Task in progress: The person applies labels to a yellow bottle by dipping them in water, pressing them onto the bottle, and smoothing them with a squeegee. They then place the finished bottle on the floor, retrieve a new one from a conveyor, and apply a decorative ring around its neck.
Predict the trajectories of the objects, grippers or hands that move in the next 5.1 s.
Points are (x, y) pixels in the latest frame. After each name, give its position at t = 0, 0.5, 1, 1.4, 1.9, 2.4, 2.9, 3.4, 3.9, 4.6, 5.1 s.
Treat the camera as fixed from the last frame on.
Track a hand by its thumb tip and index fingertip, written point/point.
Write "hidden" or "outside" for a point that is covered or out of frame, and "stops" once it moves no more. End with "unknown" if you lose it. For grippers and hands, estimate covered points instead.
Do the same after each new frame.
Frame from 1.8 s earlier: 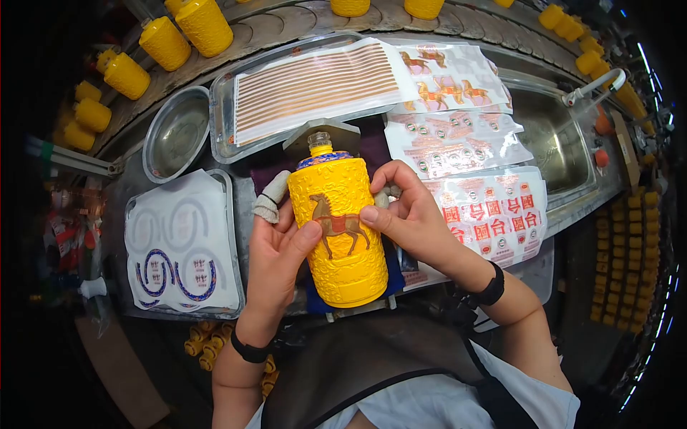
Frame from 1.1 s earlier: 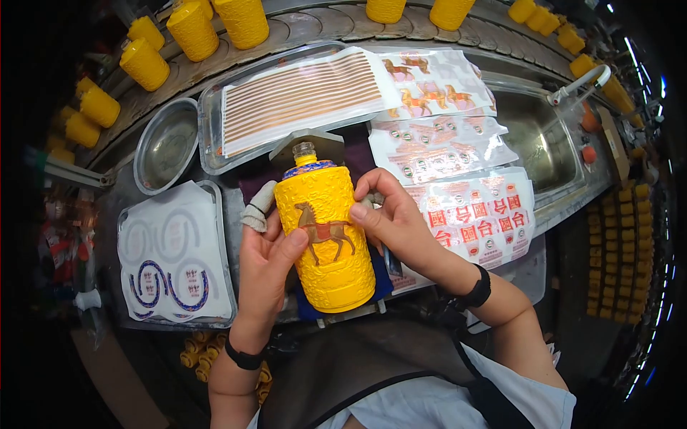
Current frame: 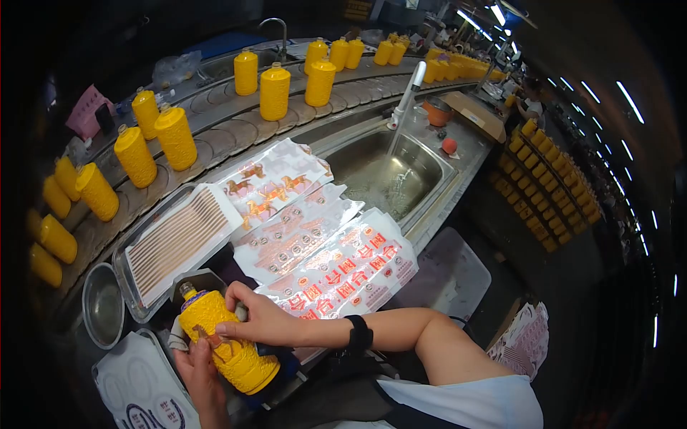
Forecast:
blue squeegee: hidden (248, 284) (192, 331) (197, 334) (216, 328) (235, 322) (253, 316) (258, 308) (241, 346) hidden hidden
left hand: (196, 340)/(186, 321) (220, 356)/(184, 326) (215, 355)/(179, 326) (210, 360)/(181, 327) (191, 362)/(185, 330) (193, 352)/(191, 328) (212, 344)/(193, 323) (210, 343)/(191, 323) (212, 348)/(184, 327) (220, 355)/(209, 330) (205, 357)/(193, 331)
right hand: (220, 330)/(232, 306) (245, 285)/(241, 259) (191, 324)/(171, 314) (207, 334)/(186, 333) (242, 401)/(219, 404) (204, 328)/(191, 326) (244, 309)/(250, 297) (246, 304)/(250, 291) (266, 357)/(254, 354) (251, 342)/(240, 334) (249, 332)/(243, 321)

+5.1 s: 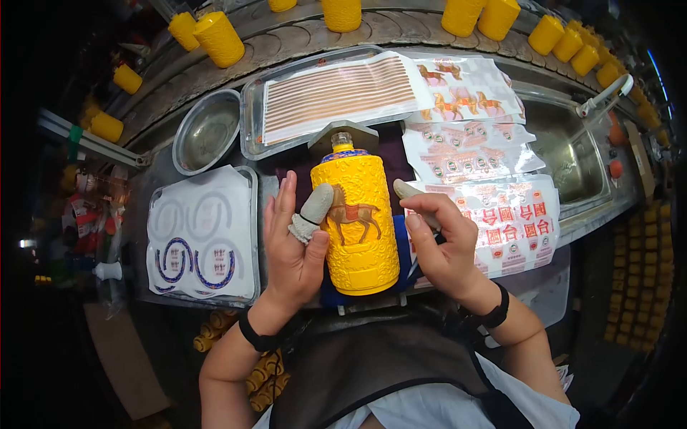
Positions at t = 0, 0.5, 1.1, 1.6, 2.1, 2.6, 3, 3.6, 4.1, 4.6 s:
blue squeegee: hidden hidden hidden hidden hidden (446, 272) (448, 273) (392, 295) (315, 319) (339, 317)
small red calligraphy decal: (219, 255) (219, 255) (219, 255) (219, 255) (218, 251) (215, 248) (206, 243) (273, 272) (282, 255) (295, 268)
left hand: (326, 230)/(327, 192) (344, 280)/(313, 216) (354, 290)/(302, 215) (208, 257)/(202, 234) (209, 250)/(201, 228) (209, 246)/(205, 224) (207, 246)/(202, 222) (262, 283)/(238, 229) (265, 278)/(247, 220) (280, 283)/(261, 220)
right hand: (403, 228)/(403, 211) (397, 255)/(387, 240) (420, 235)/(416, 220) (432, 215)/(429, 204) (427, 224)/(424, 210) (433, 225)/(429, 215) (436, 225)/(432, 214) (279, 286)/(283, 271) (284, 275)/(286, 267) (296, 286)/(293, 262)

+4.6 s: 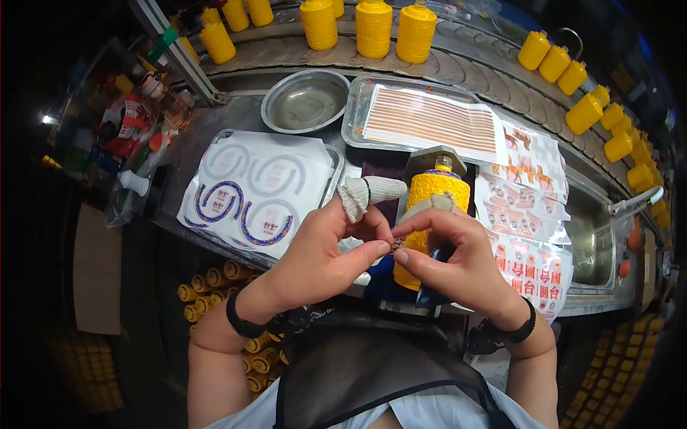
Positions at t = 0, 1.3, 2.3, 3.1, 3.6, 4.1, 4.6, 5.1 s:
blue squeegee: (429, 292) (498, 270) (453, 311) (461, 283) (463, 266) (464, 268) (465, 271) (465, 265)
small red calligraphy decal: (396, 243) hidden (438, 270) (431, 259) stops
left hand: (384, 250)/(391, 192) (267, 135)/(262, 152) (433, 272)/(441, 235) (410, 249)/(407, 208) (428, 260)/(407, 204) (422, 259)/(405, 205) unknown
right hand: (403, 255)/(405, 236) (487, 231)/(493, 234) (445, 278)/(449, 275) (446, 260)/(459, 253) (437, 253)/(457, 247) (446, 258)/(459, 250) (440, 261)/(458, 249) (439, 249)/(457, 250)

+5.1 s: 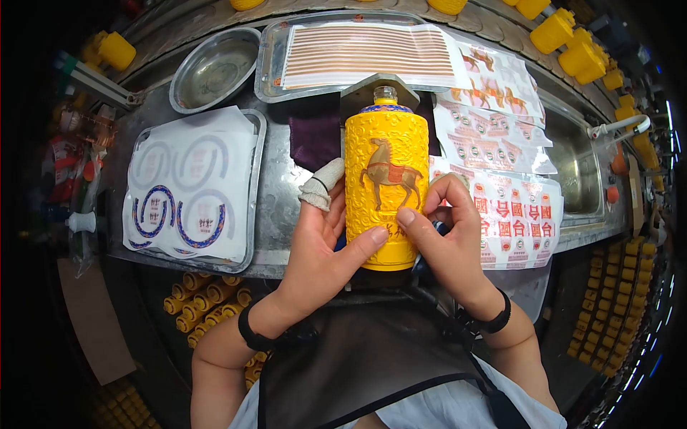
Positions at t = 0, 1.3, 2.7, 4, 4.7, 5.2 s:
blue squeegee: (440, 230) (441, 233) (438, 235) (450, 244) (399, 253) (419, 246)
left hand: (383, 231)/(346, 162) (388, 222)/(348, 160) (384, 238)/(345, 163) (382, 222)/(350, 163) (377, 223)/(347, 163) (390, 275)/(385, 238)
right hand: (401, 215)/(426, 210) (406, 224)/(426, 210) (401, 228)/(427, 213) (445, 235)/(461, 220) (417, 284)/(400, 277) (419, 237)/(430, 230)

